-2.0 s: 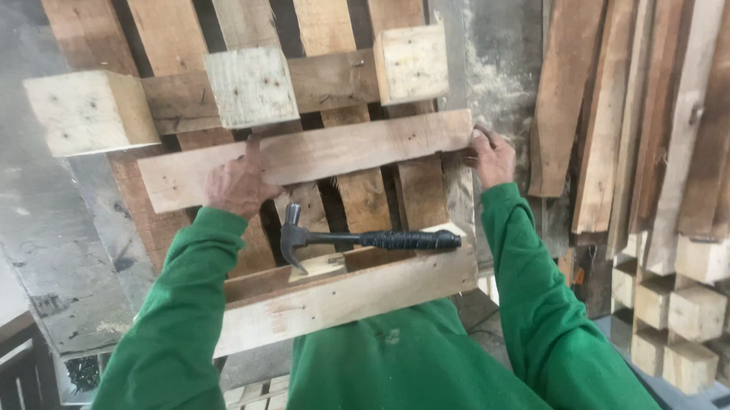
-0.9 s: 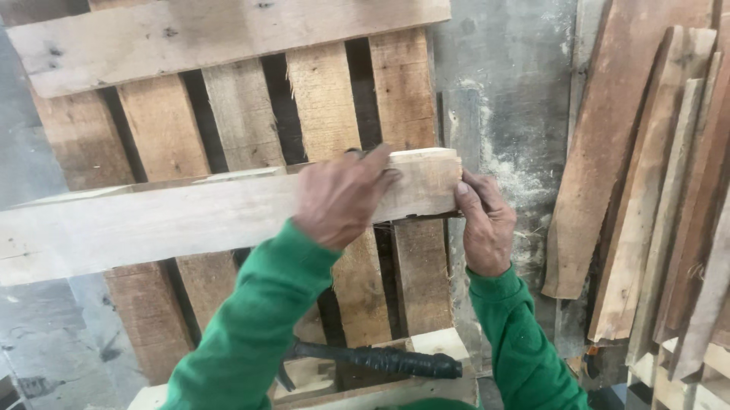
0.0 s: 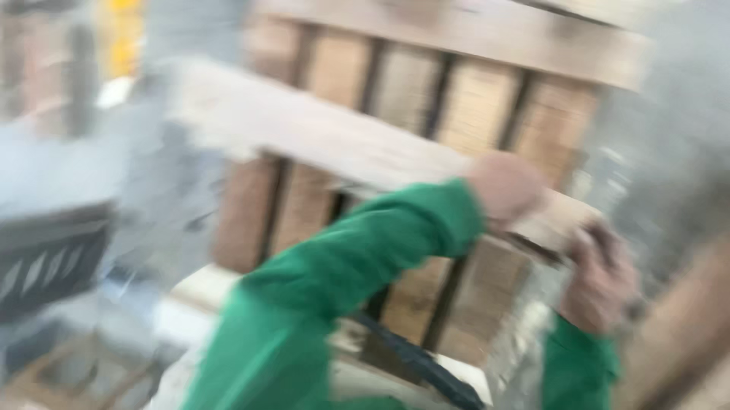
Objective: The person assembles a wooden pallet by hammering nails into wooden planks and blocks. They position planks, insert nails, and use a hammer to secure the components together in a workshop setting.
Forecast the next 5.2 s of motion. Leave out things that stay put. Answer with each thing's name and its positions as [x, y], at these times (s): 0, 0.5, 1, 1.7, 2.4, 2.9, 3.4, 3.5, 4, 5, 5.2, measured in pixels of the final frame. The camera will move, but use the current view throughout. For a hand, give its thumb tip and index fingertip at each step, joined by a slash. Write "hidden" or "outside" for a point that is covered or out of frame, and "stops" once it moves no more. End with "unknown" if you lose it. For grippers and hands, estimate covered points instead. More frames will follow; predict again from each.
pale wooden plank: [382, 154] [393, 158] [390, 170] [348, 178] [354, 202] stops
black-handled claw hammer: [405, 351] [405, 351] [405, 351] [405, 351] [393, 349] [466, 377] [482, 369] [498, 381] [533, 345] [594, 362] outside
bunch of nails: hidden hidden hidden [263, 185] [418, 309] [392, 346] [403, 360] [414, 366] hidden hidden [528, 233]
single steel nail: hidden hidden hidden hidden hidden hidden hidden [442, 382] [577, 249] [561, 248] [555, 258]
left hand: [516, 208]/[519, 202] [201, 106]/[179, 99] [175, 120]/[187, 127] [290, 172]/[286, 160] [430, 282]/[445, 272] [398, 320]/[403, 330] [421, 333]/[412, 336] [428, 338]/[425, 342] [551, 250]/[551, 245] [558, 248]/[556, 238] [546, 235]/[558, 221]
right hand: [579, 236]/[584, 218] [577, 233]/[592, 202] [578, 248]/[587, 218] [565, 251]/[569, 231] [403, 380]/[420, 351] outside/[494, 395] outside/[482, 404] outside/[487, 409] [510, 389]/[509, 381] [568, 406]/[554, 390] outside

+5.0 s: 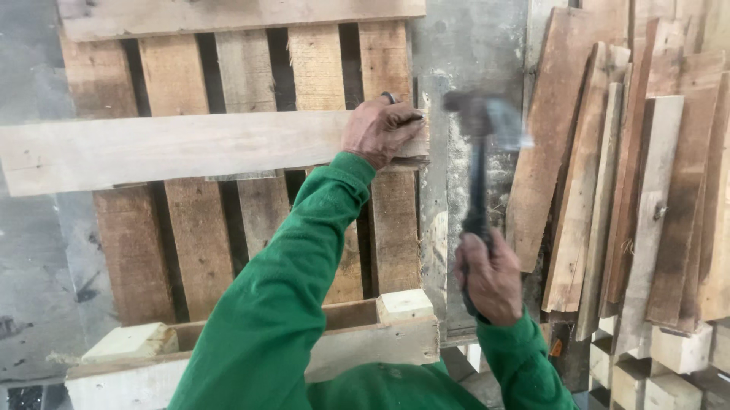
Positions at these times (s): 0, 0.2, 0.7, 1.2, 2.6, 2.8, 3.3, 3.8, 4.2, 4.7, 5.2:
black-handled claw hammer: [477, 194] [656, 291] [678, 323] [701, 289] [433, 202] [435, 203] [430, 199] [446, 204] [441, 200] [443, 199] [511, 228]
bunch of nails: hidden [394, 122] [342, 95] [337, 91] [339, 143] [337, 158] [331, 164] hidden hidden hidden hidden
single steel nail: [417, 117] [416, 127] [416, 134] hidden hidden hidden hidden hidden hidden hidden hidden
single steel nail: hidden hidden hidden hidden hidden hidden [349, 136] [381, 117] [384, 122] [386, 125] hidden
left hand: [420, 123]/[417, 117] [406, 115]/[410, 101] [355, 71]/[362, 81] [353, 75]/[355, 81] [325, 109]/[338, 109] [327, 119]/[334, 118] [330, 124]/[342, 123] [376, 122]/[376, 119] [381, 123]/[379, 121] [384, 128]/[387, 124] [394, 298]/[400, 301]
right hand: [474, 238]/[464, 237] [582, 297]/[559, 267] [633, 310]/[595, 290] [492, 234]/[480, 234] [432, 229]/[428, 237] [438, 234]/[433, 244] [430, 233]/[429, 241] [445, 244]/[442, 247] [437, 231]/[436, 236] [448, 242]/[444, 242] [492, 276]/[477, 273]

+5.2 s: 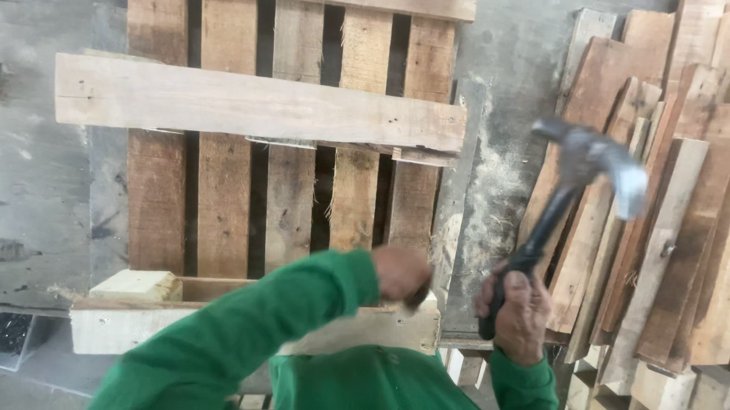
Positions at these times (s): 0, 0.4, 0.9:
black-handled claw hammer: [545, 228] [479, 224] [458, 199]
bunch of nails: hidden [172, 115] [382, 168]
left hand: [414, 287]/[419, 292] [149, 83]/[170, 86] [388, 137]/[400, 130]
right hand: [516, 276]/[499, 273] [468, 264]/[458, 272] [451, 233]/[447, 243]

